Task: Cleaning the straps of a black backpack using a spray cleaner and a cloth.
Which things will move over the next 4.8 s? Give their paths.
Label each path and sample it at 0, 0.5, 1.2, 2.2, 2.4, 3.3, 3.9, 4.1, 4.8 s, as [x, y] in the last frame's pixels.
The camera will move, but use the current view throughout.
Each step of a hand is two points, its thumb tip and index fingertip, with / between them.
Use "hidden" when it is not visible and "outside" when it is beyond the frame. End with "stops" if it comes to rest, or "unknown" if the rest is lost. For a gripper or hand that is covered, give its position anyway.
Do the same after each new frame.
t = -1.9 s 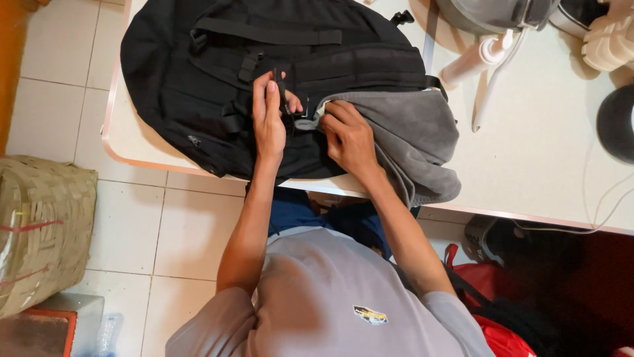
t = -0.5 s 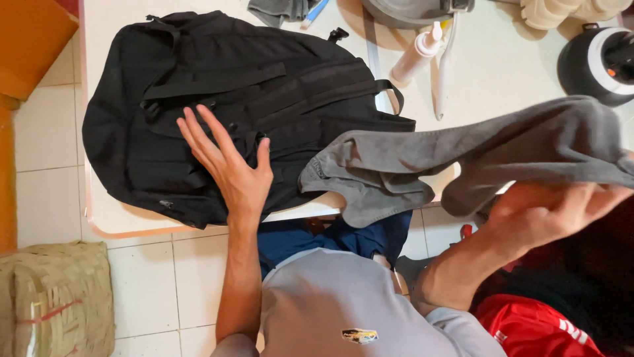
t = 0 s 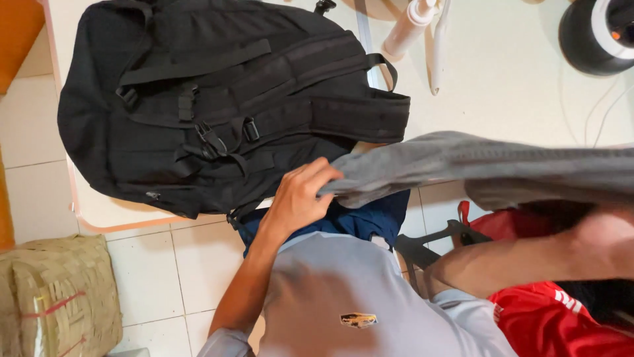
grey cloth: [480, 167] [433, 198] [317, 190] [433, 133] [453, 123] [451, 128] [443, 110] [436, 123] [400, 127]
black backpack: [223, 99] [223, 99] [223, 99] [223, 99] [223, 99] [209, 105] [206, 101] [206, 100] [218, 101]
left hand: [322, 191]/[337, 177] [255, 229]/[252, 227] [324, 224]/[318, 177] [249, 158]/[214, 127] [237, 152]/[210, 125] [219, 131]/[217, 119] [247, 136]/[225, 115] [194, 141]/[157, 121] [71, 148]/outside
right hand: outside [610, 226]/[605, 218] [307, 214]/[301, 204] unknown

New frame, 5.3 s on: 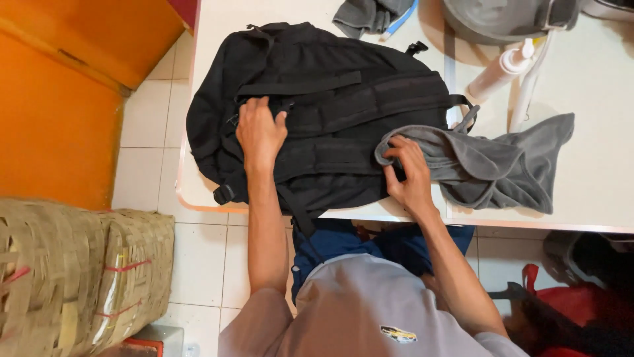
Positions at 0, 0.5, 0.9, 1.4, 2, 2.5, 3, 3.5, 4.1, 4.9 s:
grey cloth: [485, 164] [486, 164] [501, 160] [481, 158] [479, 156] [476, 157] [474, 155] [470, 156] [483, 146] [462, 151]
black backpack: [317, 119] [318, 117] [307, 119] [304, 117] [300, 115] [295, 114] [298, 113] [298, 111] [296, 108] [292, 111]
left hand: [286, 114]/[272, 101] [306, 114]/[303, 105] [361, 128]/[363, 117] [362, 126]/[372, 114] [366, 136]/[363, 118] [365, 137]/[364, 123] [361, 136]/[359, 121] [359, 134]/[357, 120] stops
right hand: [386, 160]/[384, 156] [391, 153]/[394, 149] [410, 135]/[421, 129] [379, 130]/[377, 122] [373, 133]/[376, 123] [372, 147]/[378, 135] [365, 140]/[367, 137] [365, 137]/[364, 133] [386, 134]/[382, 133] [364, 129]/[359, 124]

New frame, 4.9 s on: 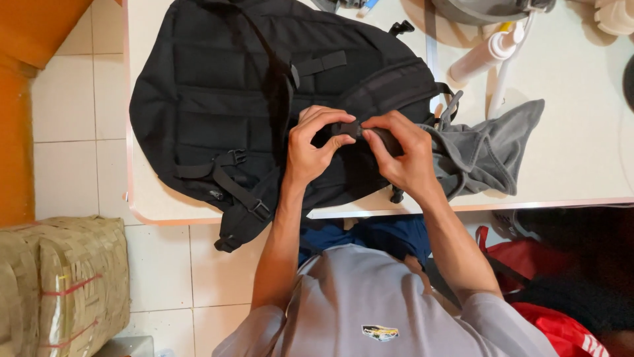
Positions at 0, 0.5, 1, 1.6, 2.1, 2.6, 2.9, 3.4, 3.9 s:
left hand: [356, 137]/[353, 119] [358, 138]/[357, 124] [356, 138]/[353, 120] [356, 135]/[353, 118] [353, 133]/[353, 123] [348, 125]/[356, 113] [357, 135]/[357, 116] [357, 131]/[356, 115] [353, 128]/[354, 111]
right hand: [367, 129]/[362, 124] [368, 136]/[363, 133] [365, 140]/[362, 126] [362, 139]/[360, 134] [377, 112]/[382, 117] [367, 130]/[367, 120] [362, 127]/[366, 126] [374, 140]/[370, 137] [362, 127]/[360, 118]

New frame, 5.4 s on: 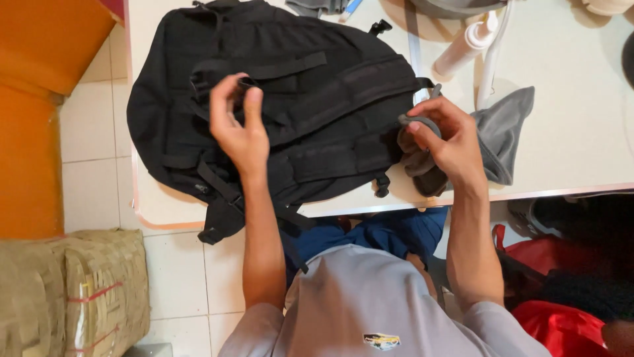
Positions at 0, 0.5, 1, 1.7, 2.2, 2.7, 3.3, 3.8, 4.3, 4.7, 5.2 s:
grey cloth: [485, 139] [511, 143] [489, 146] [489, 147] [501, 146] [496, 147] [492, 147] [485, 153] [481, 148] stops
black backpack: [269, 111] [273, 108] [284, 113] [281, 112] [281, 115] [281, 116] [280, 116] stops
left hand: [254, 90]/[244, 80] [229, 53]/[183, 16] [385, 144]/[381, 121] [387, 150]/[383, 129] [379, 166]/[387, 127] [379, 148]/[377, 143] [379, 139]/[371, 145] [383, 140]/[375, 143] [381, 144]/[374, 143] [352, 161]/[346, 144] [356, 158]/[350, 143]
right hand: [411, 124]/[412, 112] [612, 122]/[633, 111] [392, 126]/[393, 122] [395, 132]/[394, 129] [410, 144]/[410, 142] [420, 145]/[414, 133] [412, 169]/[408, 166] [403, 154]/[398, 153] [402, 162]/[398, 159] [399, 151]/[397, 147] [398, 162]/[393, 157]

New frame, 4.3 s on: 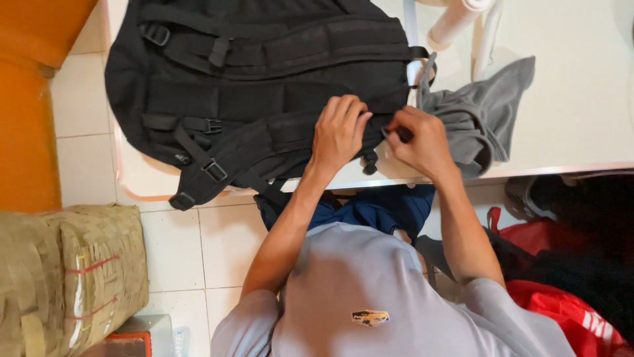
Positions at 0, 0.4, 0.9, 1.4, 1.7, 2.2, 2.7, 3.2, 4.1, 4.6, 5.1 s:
grey cloth: [475, 117] [478, 114] [473, 112] [477, 111] [481, 106] [494, 107] [489, 113] [484, 111] [472, 110] [470, 108] [464, 114]
black backpack: [258, 81] [261, 82] [261, 83] [258, 79] [264, 76] [281, 70] [280, 76] [271, 81] [260, 84] [260, 84] [255, 84]
left hand: [371, 112]/[364, 111] [340, 129]/[334, 111] [345, 126]/[338, 110] [350, 124]/[350, 107] [281, 132]/[269, 109] [306, 137]/[302, 123] [351, 140]/[351, 129] [346, 137]/[351, 133] [337, 138]/[342, 135] [333, 141]/[337, 138] [334, 149]/[338, 145]
right hand: [392, 132]/[388, 129] [389, 119]/[386, 114] [387, 130]/[381, 125] [386, 112]/[379, 111] [410, 139]/[408, 137] [397, 112]/[400, 114] [372, 132]/[365, 139] [377, 159]/[374, 172] [374, 171]/[372, 179] [378, 153]/[376, 158] [359, 144]/[355, 150]

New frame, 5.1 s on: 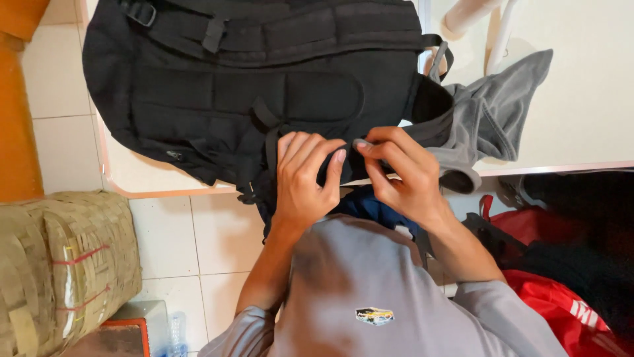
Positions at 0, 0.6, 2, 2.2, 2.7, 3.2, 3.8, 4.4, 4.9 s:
grey cloth: [488, 119] [475, 121] [463, 127] [463, 126] [486, 110] [483, 114] [477, 119] [410, 121] [419, 120]
black backpack: [256, 77] [260, 74] [274, 79] [264, 85] [256, 80] [265, 79] stops
left hand: [343, 151]/[346, 147] [308, 148]/[295, 138] [305, 175]/[304, 153] [297, 181]/[299, 160] [209, 170]/[214, 139] [224, 104]/[209, 77] [237, 116]/[233, 94] [228, 120]/[224, 88] [269, 105]/[269, 74]
right hand: [370, 146]/[366, 153] [378, 132]/[374, 114] [365, 134]/[346, 110] [393, 135]/[374, 114] [416, 109]/[421, 91] [417, 89]/[419, 71] [389, 115]/[394, 96] [277, 125]/[261, 119] [296, 79]/[295, 82]

